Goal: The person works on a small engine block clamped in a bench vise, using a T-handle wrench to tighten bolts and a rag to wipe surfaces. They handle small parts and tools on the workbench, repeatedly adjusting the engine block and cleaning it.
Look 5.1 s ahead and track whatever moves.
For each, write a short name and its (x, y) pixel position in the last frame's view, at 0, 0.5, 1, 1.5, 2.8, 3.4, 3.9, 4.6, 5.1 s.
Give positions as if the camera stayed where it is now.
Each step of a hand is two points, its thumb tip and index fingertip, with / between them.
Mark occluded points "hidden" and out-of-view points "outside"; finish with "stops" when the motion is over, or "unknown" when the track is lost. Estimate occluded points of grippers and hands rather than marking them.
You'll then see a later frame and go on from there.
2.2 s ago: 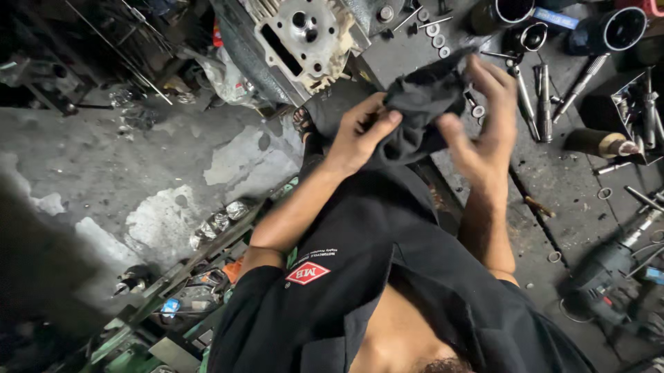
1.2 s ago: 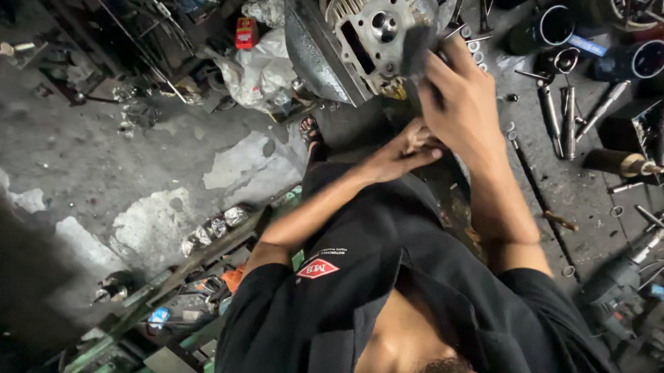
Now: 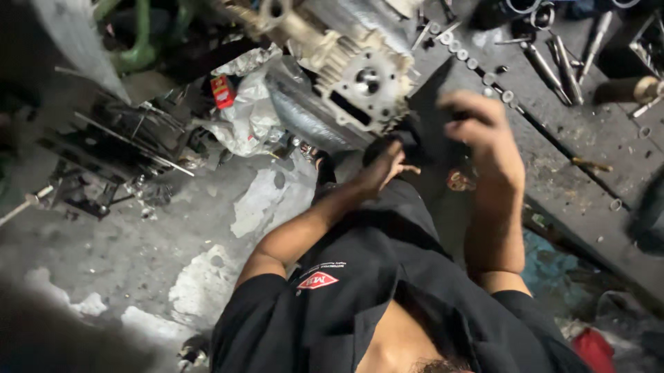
black cloth rag: (431, 124) (492, 119) (534, 146) (538, 135) stops
left hand: (397, 139)/(410, 140) (476, 158)/(477, 137) (529, 149)/(530, 148) (497, 132)/(502, 133) (283, 140)/(285, 133) (294, 88)/(293, 80) (307, 96)/(305, 91) (296, 92)/(297, 87) (289, 91)/(290, 86)
right hand: (449, 130)/(448, 114) (474, 131)/(488, 132) (537, 97)/(553, 90) (546, 75)/(557, 62) (454, 138)/(441, 128) (367, 121)/(360, 92) (371, 117)/(364, 90) (375, 128)/(358, 90) (392, 146)/(402, 116)

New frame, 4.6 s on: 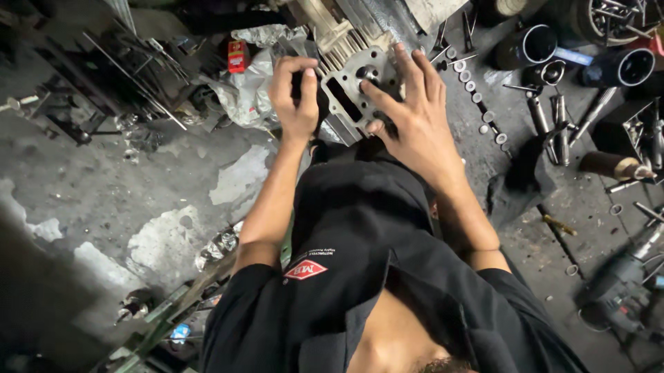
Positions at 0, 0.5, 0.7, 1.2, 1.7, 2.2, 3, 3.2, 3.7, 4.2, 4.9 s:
finned metal engine cylinder head: (363, 81) (363, 81) (363, 81) (363, 81) (366, 72) (365, 67) (364, 73) (364, 71) (406, 134) (391, 92) (347, 84)
steel vise handle bar: hidden hidden hidden (313, 141) (306, 129) (280, 138) (253, 86) (235, 71) (293, 140) hidden hidden
left hand: (308, 70)/(310, 65) (302, 67)/(304, 63) (277, 78)/(277, 69) (311, 112)/(306, 99) (324, 135)/(325, 132) (272, 142)/(259, 113) (237, 107)/(218, 88) (262, 74)/(256, 62) (287, 118)/(295, 123) (397, 164)/(401, 155) (279, 77)/(293, 63)
right hand: (373, 127)/(366, 85) (382, 147)/(401, 122) (418, 116)/(424, 113) (388, 117)/(374, 95) (383, 97)/(366, 92) (381, 96)/(365, 89) (386, 106)/(372, 82) (384, 102)/(375, 81) (444, 138)/(429, 117) (371, 9)/(381, 4) (415, 110)/(407, 101)

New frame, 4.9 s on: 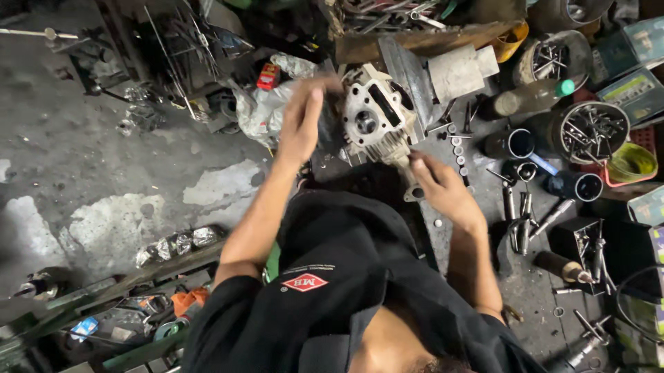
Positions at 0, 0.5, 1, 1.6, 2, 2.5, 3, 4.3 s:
finned metal engine cylinder head: (371, 116) (372, 130) (377, 138) (370, 139) (384, 132) (381, 127) (376, 118) (357, 129)
steel vise handle bar: hidden hidden hidden hidden hidden hidden (301, 156) (332, 179)
left hand: (318, 92)/(331, 88) (371, 83)/(370, 73) (361, 100)/(364, 87) (353, 102)/(357, 89) (387, 81)/(378, 78) (385, 80)/(380, 71) (298, 141)/(320, 164) (333, 234)/(329, 219)
right hand: (417, 160)/(410, 153) (375, 178)/(377, 172) (377, 188)/(388, 169) (375, 191)/(387, 170) (391, 181)/(386, 179) (389, 176)/(390, 171) (382, 168)/(383, 165) (364, 179)/(377, 167)

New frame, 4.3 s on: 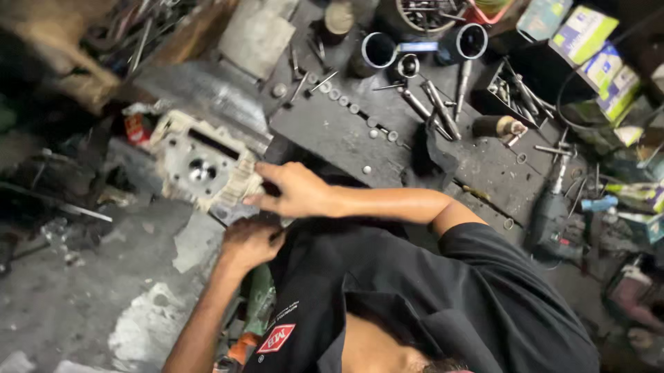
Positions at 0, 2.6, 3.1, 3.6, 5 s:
finned metal engine cylinder head: (202, 166) (212, 175) stops
steel vise handle bar: (223, 223) (215, 201) stops
left hand: (283, 242)/(271, 231) (353, 211)/(357, 204) (343, 213)/(347, 207) (354, 195)/(363, 197) (364, 185)/(373, 190)

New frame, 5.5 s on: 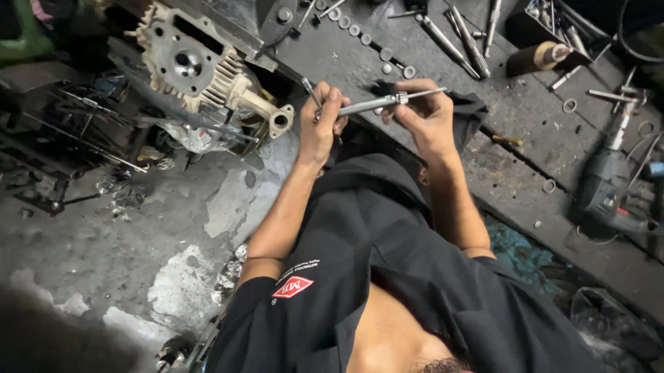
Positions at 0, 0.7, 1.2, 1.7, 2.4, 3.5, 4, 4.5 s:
black cloth rag: (465, 114) (465, 114) (465, 114) (440, 119) (423, 92) (323, 164) (322, 217) (347, 153)
steel T-handle wrench: (363, 106) (355, 142) (354, 125) (367, 122) (379, 131) (352, 167) (340, 227) (325, 171)
left hand: (339, 93)/(346, 107) (345, 144)/(355, 140) (358, 133)/(359, 118) (373, 130)/(376, 115) (372, 138)/(376, 125) (353, 181)/(340, 156) (327, 223)/(326, 222) (309, 165)/(317, 162)
right hand: (394, 112)/(398, 88) (410, 135)/(414, 106) (411, 132)/(429, 102) (452, 131)/(483, 96) (444, 100)/(455, 68) (355, 170)/(352, 163) (339, 229)/(341, 221) (339, 168)/(333, 155)

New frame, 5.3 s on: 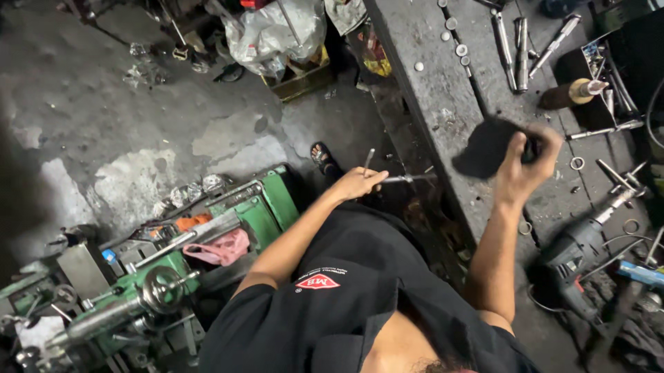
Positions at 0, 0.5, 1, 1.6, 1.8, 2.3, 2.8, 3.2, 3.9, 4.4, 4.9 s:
black cloth rag: (488, 148) (479, 119) (479, 119) (479, 119) (479, 119) (479, 119) (479, 119) (479, 119) hidden hidden hidden
steel T-handle wrench: (392, 179) (384, 134) outside outside outside outside outside outside outside outside outside
left hand: (387, 172)/(377, 190) (389, 172)/(381, 134) outside outside outside outside outside outside outside outside outside
right hand: (515, 130)/(533, 128) (371, 154)/(383, 117) outside outside outside outside outside outside outside outside outside

